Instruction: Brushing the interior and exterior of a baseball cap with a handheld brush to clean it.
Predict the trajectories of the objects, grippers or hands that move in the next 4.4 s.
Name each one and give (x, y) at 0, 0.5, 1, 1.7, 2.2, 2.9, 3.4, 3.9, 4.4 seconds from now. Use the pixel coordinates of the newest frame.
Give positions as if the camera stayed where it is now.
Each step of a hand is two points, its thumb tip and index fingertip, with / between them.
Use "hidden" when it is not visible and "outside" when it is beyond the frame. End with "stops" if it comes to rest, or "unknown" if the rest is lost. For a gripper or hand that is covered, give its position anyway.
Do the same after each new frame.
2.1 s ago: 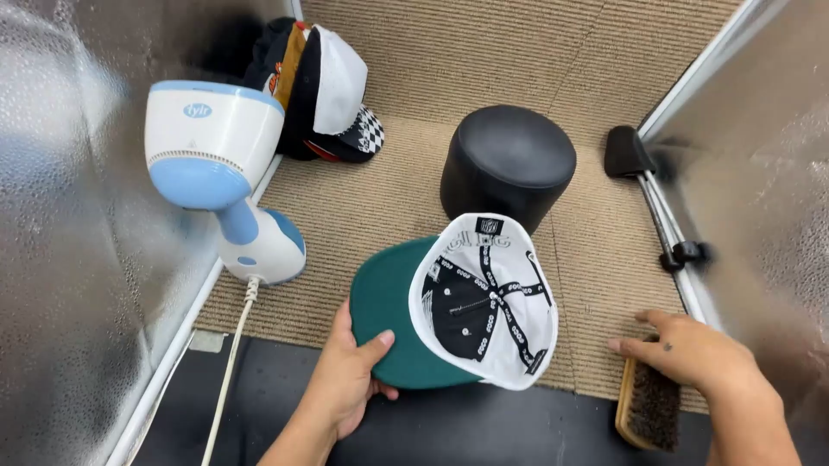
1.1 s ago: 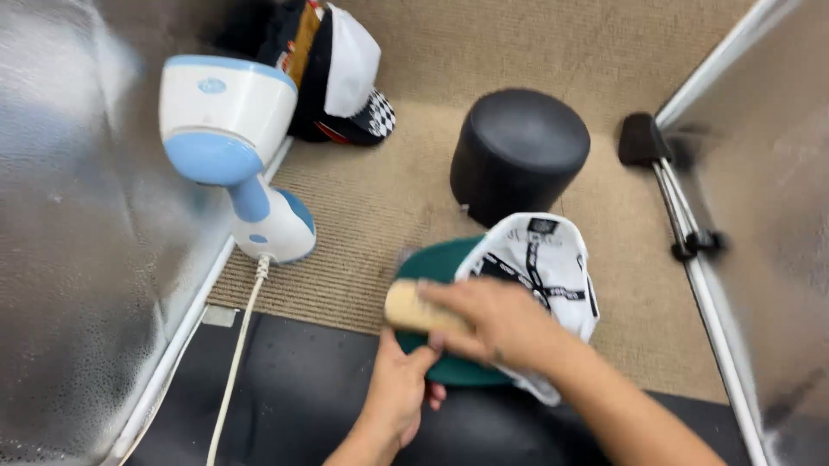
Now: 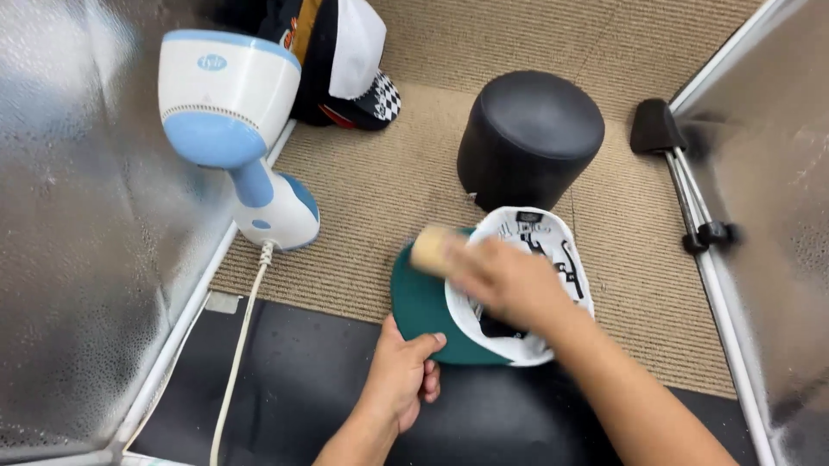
wooden bristle brush: (453, 259) (455, 241) (457, 231) (483, 212) (433, 288) (463, 227) (408, 297) (491, 213) (446, 280)
left hand: (440, 339)/(419, 327) (442, 335)/(427, 333) (439, 335)/(425, 329) (443, 339)/(429, 331) (439, 338)/(425, 328) (439, 336)/(424, 328) (442, 335)/(429, 314) (441, 337)/(428, 329) (439, 337)/(425, 329)
right hand: (456, 282)/(448, 245) (457, 275)/(471, 226) (460, 257)/(468, 210) (476, 237)/(505, 198) (440, 320)/(439, 267) (467, 253)/(487, 211) (412, 330)/(409, 271) (483, 239)/(513, 200) (452, 313)/(453, 261)

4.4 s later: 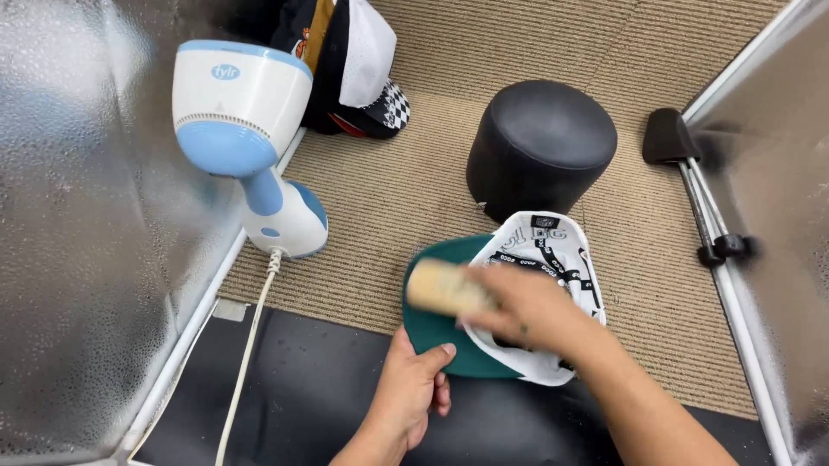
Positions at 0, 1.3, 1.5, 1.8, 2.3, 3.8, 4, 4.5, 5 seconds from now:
wooden bristle brush: (456, 291) (473, 259) (452, 307) (446, 299) (495, 223) (484, 224) (440, 293) (463, 255) (490, 222)
right hand: (462, 324)/(463, 272) (477, 286)/(490, 244) (465, 338)/(461, 288) (457, 333)/(454, 275) (486, 247)/(515, 212) (476, 248)/(501, 212) (447, 326)/(448, 274) (469, 287)/(488, 243) (486, 249)/(509, 215)

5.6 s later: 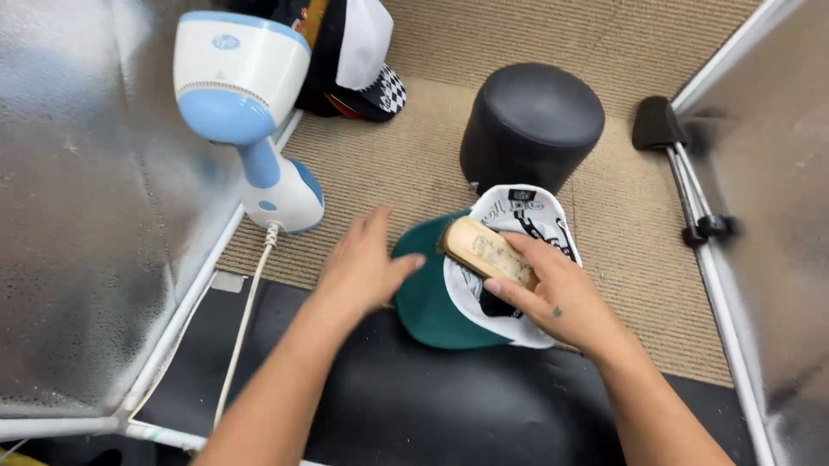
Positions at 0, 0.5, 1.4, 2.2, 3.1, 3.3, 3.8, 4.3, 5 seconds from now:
white baseball cap with green brim: (487, 269) (451, 207) (434, 249) (428, 247) (425, 247) (428, 248) (425, 246) (464, 257) (468, 260)
wooden bristle brush: (490, 255) (598, 224) (476, 301) (517, 260) (505, 277) (535, 254) (502, 277) (456, 263) (491, 261)
left hand: (418, 259)/(386, 208) (409, 264)/(396, 269) (426, 314)/(428, 306) (427, 312)/(425, 309) (428, 315)/(424, 298) (428, 310)/(425, 305) (428, 311)/(424, 310) (445, 324)/(445, 302) (442, 323)/(432, 286)
right hand: (482, 287)/(496, 235) (590, 246)/(613, 210) (484, 336)/(491, 273) (512, 288)/(531, 242) (505, 316)/(510, 274) (531, 285)/(542, 241) (505, 309)/(509, 267) (469, 298)/(465, 251) (484, 272)/(496, 248)

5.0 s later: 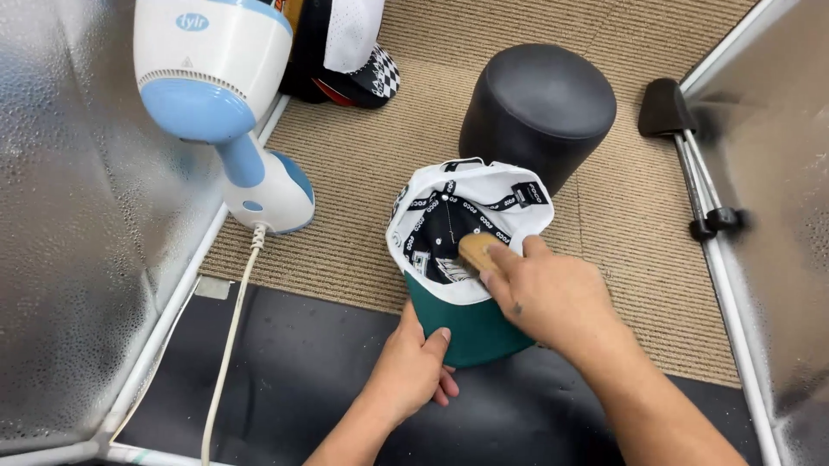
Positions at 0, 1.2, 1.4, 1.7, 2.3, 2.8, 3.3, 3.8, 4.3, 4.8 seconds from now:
wooden bristle brush: (494, 263) (504, 217) (484, 253) (503, 246) (488, 223) (430, 268) (466, 281) (509, 270) (488, 237) (511, 255)
left hand: (442, 331)/(430, 288) (444, 334)/(426, 273) (436, 334)/(423, 277) (431, 330)/(424, 286) (437, 336)/(431, 310) (435, 337)/(433, 334) (444, 337)/(437, 337) (435, 333)/(429, 338) (432, 339)/(432, 333) (369, 251)/(378, 224)
right hand: (486, 276)/(498, 249) (499, 242)/(500, 206) (480, 269)/(480, 243) (489, 253)/(503, 233) (482, 236)/(493, 216) (432, 294)/(426, 259) (471, 291)/(475, 280) (503, 292)/(513, 262) (470, 236)/(472, 199) (512, 268)/(516, 240)

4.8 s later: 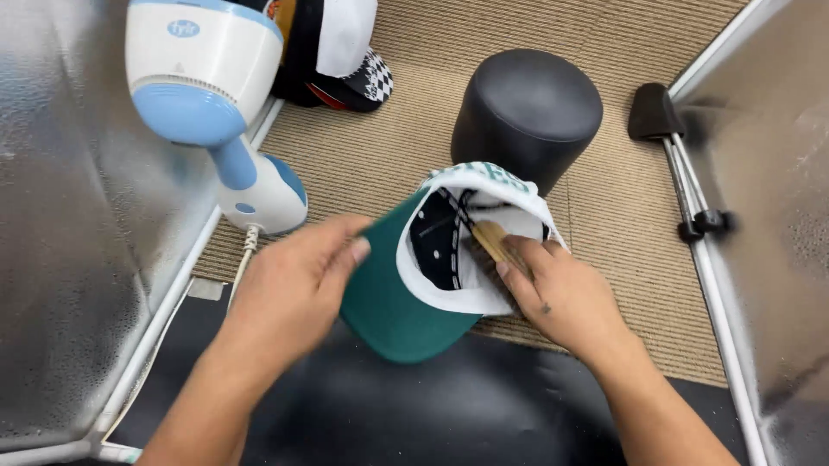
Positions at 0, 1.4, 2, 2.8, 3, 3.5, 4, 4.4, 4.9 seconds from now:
white baseball cap with green brim: (447, 261) (440, 262) (429, 261) (427, 266) (441, 270) (436, 267) (433, 263) (419, 274) (424, 270)
wooden bristle brush: (503, 254) (443, 293) (471, 310) (434, 285) (468, 248) (515, 257) (448, 267) (499, 274) (430, 301)
left hand: (361, 248)/(370, 222) (383, 330)/(387, 326) (369, 321)/(368, 305) (370, 317)/(363, 291) (379, 319)/(366, 290) (372, 307)/(355, 276) (377, 313)/(359, 281) (355, 323)/(338, 302) (364, 326)/(346, 299)
right hand: (503, 266)/(508, 239) (453, 324)/(443, 283) (482, 339)/(477, 299) (440, 312)/(435, 277) (467, 274)/(475, 234) (507, 281)/(517, 248) (450, 297)/(449, 256) (498, 303)/(506, 264) (440, 338)/(435, 290)

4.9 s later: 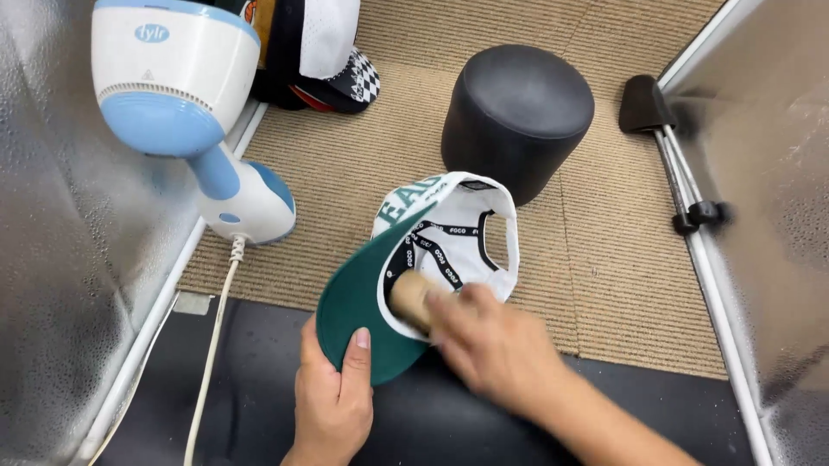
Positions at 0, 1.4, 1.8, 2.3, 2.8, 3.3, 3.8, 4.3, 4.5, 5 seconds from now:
white baseball cap with green brim: (417, 273) (419, 273) (421, 277) (413, 281) (421, 266) (470, 244) (473, 243) stops
wooden bristle brush: (425, 304) (457, 285) (463, 260) (469, 285) (497, 267) (508, 297) (468, 296) (454, 322) (455, 285) (466, 274)
left hand: (358, 335)/(338, 306) (357, 331)/(332, 296) (365, 342)/(334, 300) (349, 328)/(326, 294) (380, 327)/(300, 289) (392, 225)/(370, 252) (418, 219)/(402, 229) (420, 212)/(404, 219) (420, 216)/(405, 223) (421, 220)/(406, 230)
right hand: (437, 342)/(430, 293) (455, 316)/(438, 262) (462, 284)/(453, 236) (470, 302)/(455, 259) (491, 296)/(501, 259) (515, 336)/(501, 272) (480, 317)/(453, 290) (465, 352)/(435, 329) (470, 320)/(449, 292) (481, 306)/(465, 278)

